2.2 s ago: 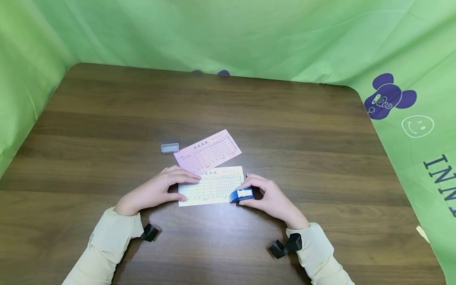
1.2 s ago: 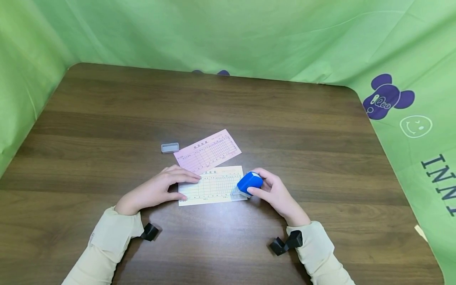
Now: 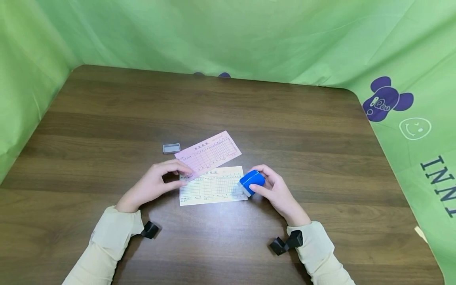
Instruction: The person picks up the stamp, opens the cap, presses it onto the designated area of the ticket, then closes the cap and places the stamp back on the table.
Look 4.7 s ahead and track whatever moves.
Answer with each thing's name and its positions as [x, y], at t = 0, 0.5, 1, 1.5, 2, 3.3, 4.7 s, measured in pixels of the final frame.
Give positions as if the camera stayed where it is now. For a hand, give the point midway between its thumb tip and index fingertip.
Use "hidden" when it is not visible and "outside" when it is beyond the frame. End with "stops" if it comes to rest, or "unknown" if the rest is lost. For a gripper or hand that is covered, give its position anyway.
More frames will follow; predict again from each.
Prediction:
blue stamp: [252, 182] [252, 178] [250, 176] [250, 175] [247, 168] [225, 163] [217, 169]
clear plastic stamp cap: [172, 148] [172, 148] [172, 148] [171, 149] [164, 143] [205, 169] [202, 172]
left hand: [200, 178] [178, 153] [177, 147] [179, 150] [175, 143] [215, 171] [218, 174]
right hand: [261, 178] [261, 174] [259, 172] [259, 171] [257, 165] [236, 161] [228, 168]

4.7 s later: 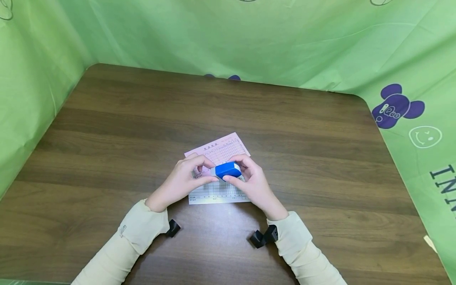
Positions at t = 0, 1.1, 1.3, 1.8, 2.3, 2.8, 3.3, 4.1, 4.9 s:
blue stamp: [227, 170] [226, 171] [227, 172] [227, 172] [227, 172] [239, 164] [267, 150] [283, 149] [282, 152]
clear plastic stamp cap: [213, 172] [213, 172] [213, 172] [213, 173] [215, 175] [227, 168] [257, 154] [276, 155] [276, 158]
right hand: [238, 170] [237, 171] [237, 171] [237, 172] [235, 173] [247, 164] [278, 148] [293, 147] [292, 150]

